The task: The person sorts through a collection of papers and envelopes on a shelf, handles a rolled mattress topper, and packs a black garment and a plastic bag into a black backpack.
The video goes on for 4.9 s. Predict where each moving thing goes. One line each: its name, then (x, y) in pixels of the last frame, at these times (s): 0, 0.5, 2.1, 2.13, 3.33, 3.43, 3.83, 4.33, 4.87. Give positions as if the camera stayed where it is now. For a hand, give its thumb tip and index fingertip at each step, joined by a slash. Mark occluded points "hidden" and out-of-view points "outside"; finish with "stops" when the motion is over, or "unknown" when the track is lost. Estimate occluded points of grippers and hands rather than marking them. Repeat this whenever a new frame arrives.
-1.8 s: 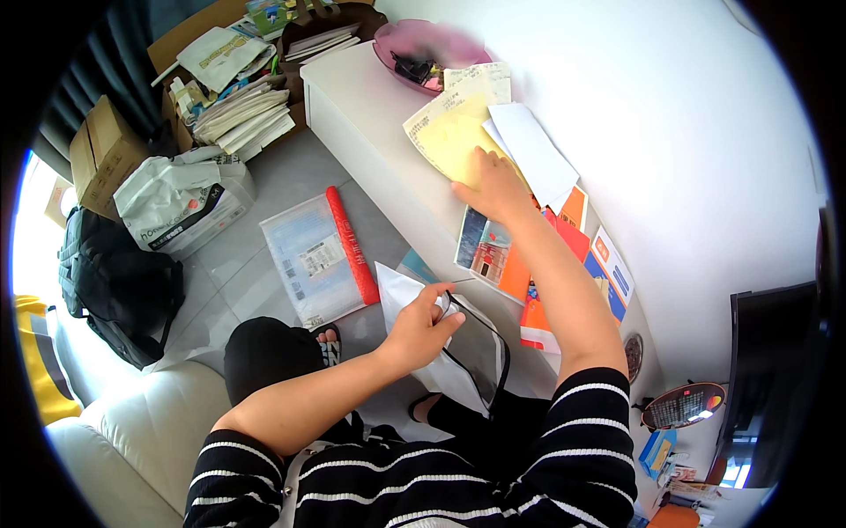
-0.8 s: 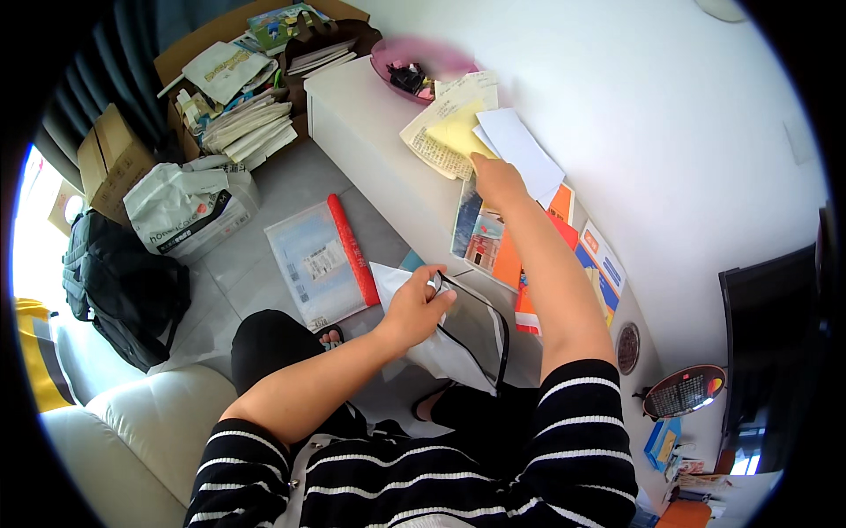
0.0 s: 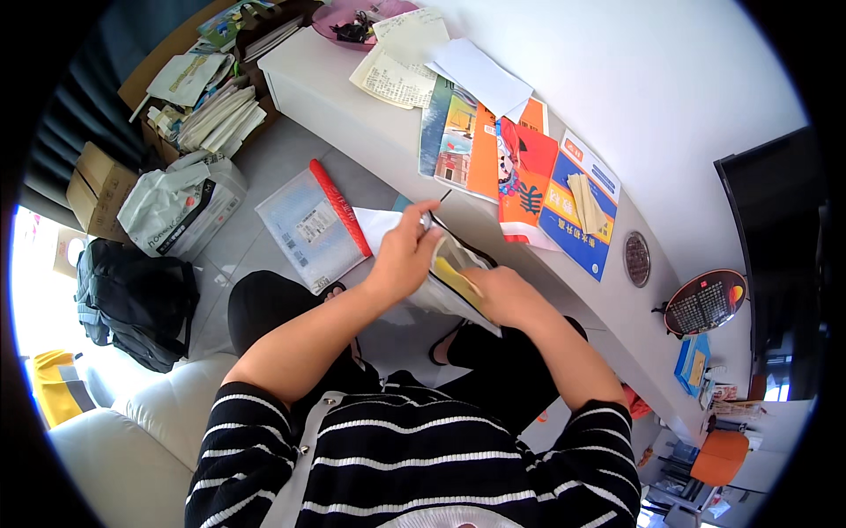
white plastic pouch with black zipper: (436, 280) (446, 298) (420, 273) stops
yellow paper sheets: (456, 279) hidden (430, 278) stops
white paper sheets: (481, 77) (481, 77) (538, 107) (539, 115) (491, 69) (476, 90) (497, 98) (494, 148) (508, 55)
cream folded handwritten sheet: (394, 77) (394, 77) (415, 84) (420, 92) (490, 108) (482, 124) (520, 43) (482, 69) (497, 100)
cream handwritten note page: (412, 32) (412, 32) (412, 32) (412, 32) (412, 32) (412, 32) (419, 53) hidden hidden
left hand: (435, 232)/(430, 204) (437, 249)/(432, 222) (396, 73)/(399, 71) (398, 75)/(403, 72) (469, 98)/(452, 59) (459, 106)/(447, 67) (408, 67)/(403, 63) (434, 88)/(452, 84) (470, 108)/(460, 92)
right hand: (471, 285)/(466, 275) (458, 269)/(457, 266) (553, 123)/(557, 95) (555, 128)/(559, 100) (523, 114)/(518, 92) (519, 120)/(514, 99) (525, 66)/(519, 58) (507, 94)/(519, 73) (507, 132)/(510, 119)

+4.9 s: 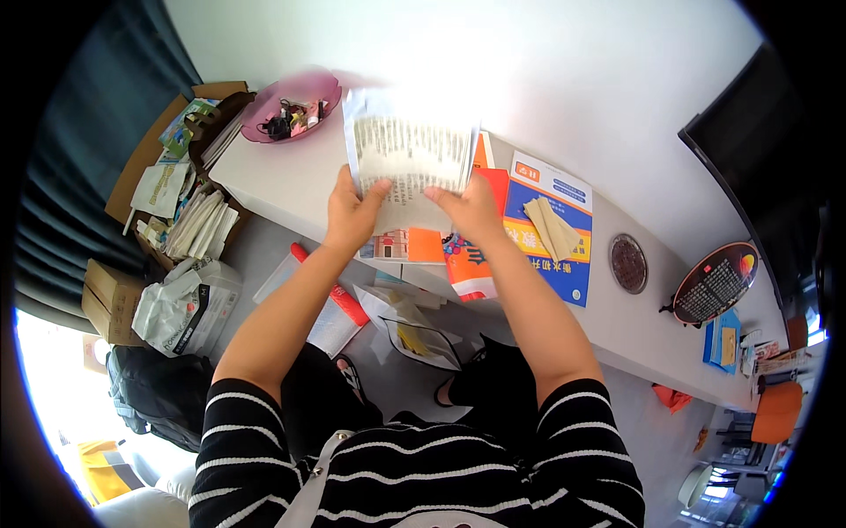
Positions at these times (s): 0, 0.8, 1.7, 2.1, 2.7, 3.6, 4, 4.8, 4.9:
white paper sheets: (410, 108) (536, 216) (539, 223) (522, 230) (526, 223) (407, 226) (424, 197) (380, 184) (381, 181)
cream folded handwritten sheet: (411, 161) (537, 211) (546, 225) (553, 231) (559, 227) (444, 213) (471, 189) (422, 184) (424, 181)
red and orange art textbook: (469, 257) (470, 233) (430, 214) (430, 212) (435, 208) hidden hidden hidden hidden
blue and white workbook: (550, 227) (550, 227) (543, 227) (546, 229) (560, 224) (439, 209) (455, 194) (416, 184) (417, 181)
yellow illustrated textbook: (390, 246) (390, 246) (390, 246) (390, 246) (390, 246) (390, 246) (374, 209) (353, 160) (351, 157)
bundle of flat beige strips: (553, 228) hidden (608, 263) stops
left hand: (385, 180)/(376, 165) (457, 271)/(455, 274) (395, 248)/(393, 259) (391, 242)/(374, 239) (453, 251)/(434, 221) (405, 207)/(399, 196) (423, 200)/(398, 189) (386, 204)/(355, 199) (383, 202)/(352, 201)
right hand: (429, 192)/(433, 174) (548, 230)/(549, 216) (557, 241)/(574, 232) (561, 240)/(579, 239) (579, 234)/(586, 218) (468, 216)/(480, 200) (487, 197)/(497, 188) (454, 181)/(473, 166) (452, 183)/(470, 169)

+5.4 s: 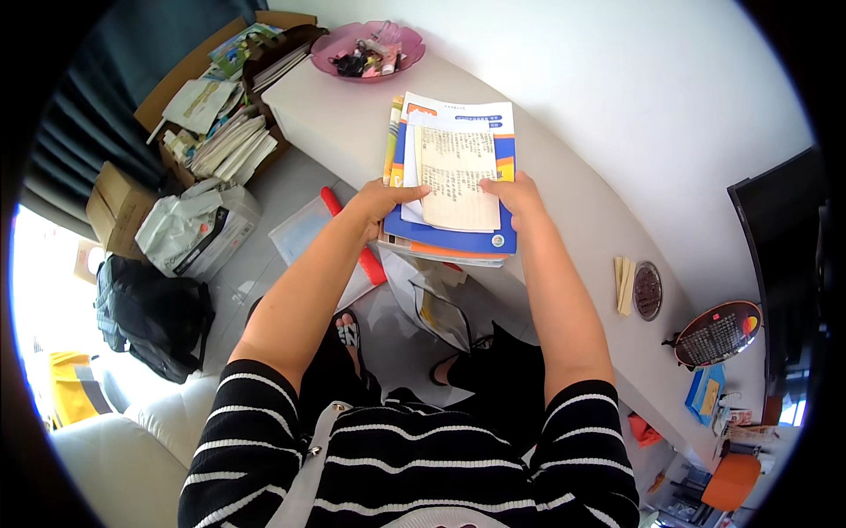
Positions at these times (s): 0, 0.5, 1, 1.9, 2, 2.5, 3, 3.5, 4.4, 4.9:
white paper sheets: (412, 165) (315, 121) (291, 228) (299, 266) stops
cream folded handwritten sheet: (457, 178) (330, 194) (314, 260) (325, 266) (324, 266) (323, 269) (318, 258) stops
blue and white workbook: (453, 174) (336, 174) (312, 252) (326, 263) (325, 263) (322, 265) (319, 255) stops
yellow illustrated textbook: (394, 139) (256, 143) (260, 236) (280, 244) (278, 245) (280, 252) (285, 265) stops
light blue and white math workbook: hidden hidden (430, 249) (430, 249) (430, 249) (430, 249) (434, 254) (432, 256) (393, 275) (377, 270)
left hand: (426, 193)/(422, 189) (300, 239)/(290, 213) (308, 275)/(304, 272) (311, 274)/(306, 270) (310, 275)/(306, 271) (306, 276)/(296, 275) (371, 247)/(366, 233) (417, 242)/(409, 243) (383, 304)/(378, 294) (376, 301)/(376, 294)
right hand: (481, 184)/(491, 177) (366, 209)/(383, 178) (334, 251)/(342, 237) (353, 275)/(363, 263) (362, 254)/(371, 243) (404, 336)/(413, 312) (462, 258)/(465, 261) (473, 246)/(468, 247) (440, 295)/(435, 299) (436, 293)/(432, 295)

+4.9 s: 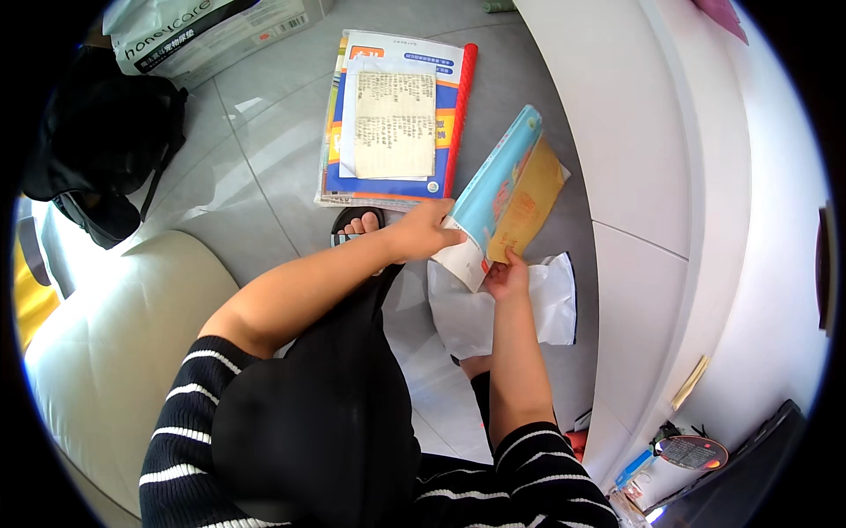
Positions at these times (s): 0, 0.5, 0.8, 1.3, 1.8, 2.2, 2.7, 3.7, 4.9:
blue and white workbook: (395, 119) (395, 119) (395, 119) (395, 119) (331, 93) (266, 51) (314, 97) hidden hidden
clear file folder with red spine: (461, 119) (461, 119) (461, 119) (461, 119) (466, 135) outside (451, 59) outside hidden
light blue and white math workbook: (489, 195) (394, 124) (371, 116) (442, 59) (412, 53) (391, 25) (401, 63) hidden hidden
tan exercise notebook: (529, 201) (522, 184) (476, 135) (395, 124) (401, 121) (369, 120) (371, 135) hidden hidden
left hand: (462, 237)/(459, 221) (342, 166)/(345, 153) (342, 163)/(347, 151) (342, 122)/(322, 135) (362, 145)/(356, 146) (333, 171)/(324, 134) (343, 167)/(339, 147) unknown
right hand: (509, 244)/(499, 240) (501, 227)/(504, 219) (447, 206)/(448, 189) (478, 165)/(474, 176) (431, 156)/(424, 167) (410, 170)/(424, 135) (412, 179)/(413, 170) unknown

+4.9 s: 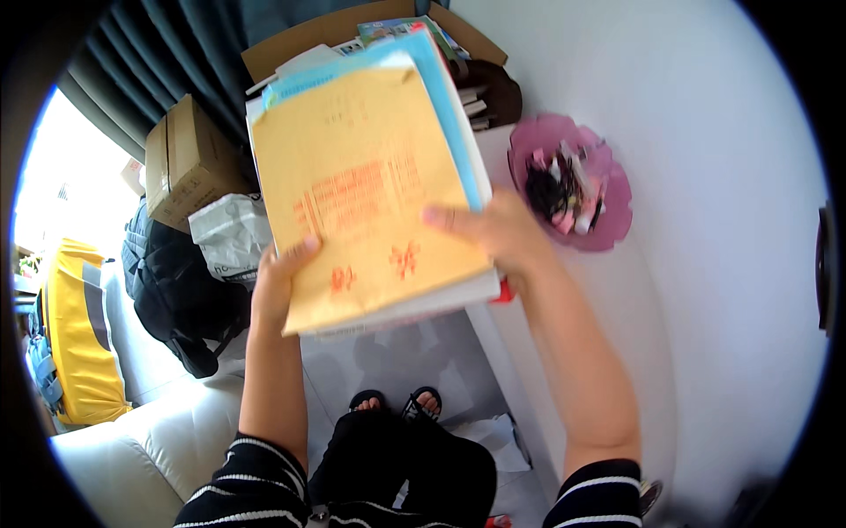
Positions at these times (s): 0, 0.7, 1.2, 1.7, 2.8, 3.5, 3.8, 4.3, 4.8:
blue and white workbook: hidden (201, 115) (331, 19) (364, 36) hidden hidden hidden hidden hidden
clear file folder with red spine: (500, 290) (394, 8) outside outside outside outside outside outside hidden
light blue and white math workbook: (443, 106) (307, 22) outside (406, 15) hidden hidden hidden (400, 6) (400, 6)
tan exercise notebook: (368, 198) (277, 99) (383, 4) (413, 35) (419, 18) stops
white Honeycare plastic package: (231, 238) (231, 238) (231, 238) (231, 238) (231, 238) (270, 257) (207, 271) (292, 40) (310, 71)
left hand: (313, 236)/(320, 217) (237, 244)/(250, 250) (363, 36)/(358, 59) (393, 50)/(368, 73) (310, 168)/(303, 174) (255, 266)/(261, 271) (175, 272)/(191, 263) outside (324, 48)/(295, 47)
right hand: (427, 215)/(430, 190) (435, 243)/(444, 243) (437, 29)/(450, 44) (482, 57)/(462, 87) (425, 58)/(431, 79) (345, 318)/(358, 326) (268, 316)/(269, 216) (343, 88)/(368, 117) (387, 73)/(405, 83)

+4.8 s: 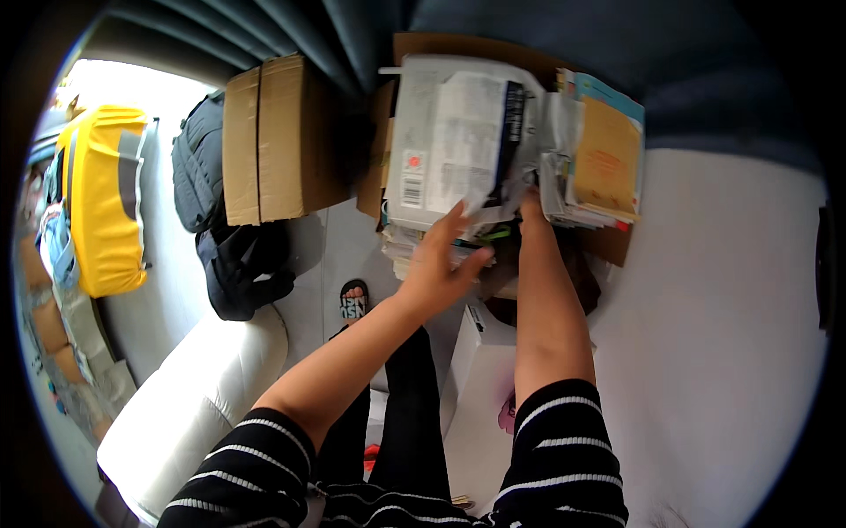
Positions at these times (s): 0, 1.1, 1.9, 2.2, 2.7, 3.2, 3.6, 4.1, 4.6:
dark cloth garment: hidden hidden (335, 270) (349, 276) (486, 262) (492, 244) hidden hidden hidden
rolled white mattress topper: (185, 416) (185, 416) (185, 416) (185, 416) (185, 416) (185, 416) (185, 416) (164, 450) (149, 469)
left hand: (483, 254)/(461, 199) (334, 348)/(319, 330) (319, 261)/(340, 256) (336, 300)/(353, 278) (320, 298)/(322, 287) (328, 340)/(330, 331) (275, 445)/(278, 436) (176, 520)/(190, 520) (156, 506)/(172, 497)
right hand: (534, 179)/(541, 187) (358, 227)/(363, 214) (337, 354)/(336, 343) (348, 292)/(373, 230) (494, 248)/(522, 252) (466, 252)/(478, 227) (353, 374)/(345, 338) (176, 523)/(143, 492) (160, 474)/(161, 447)

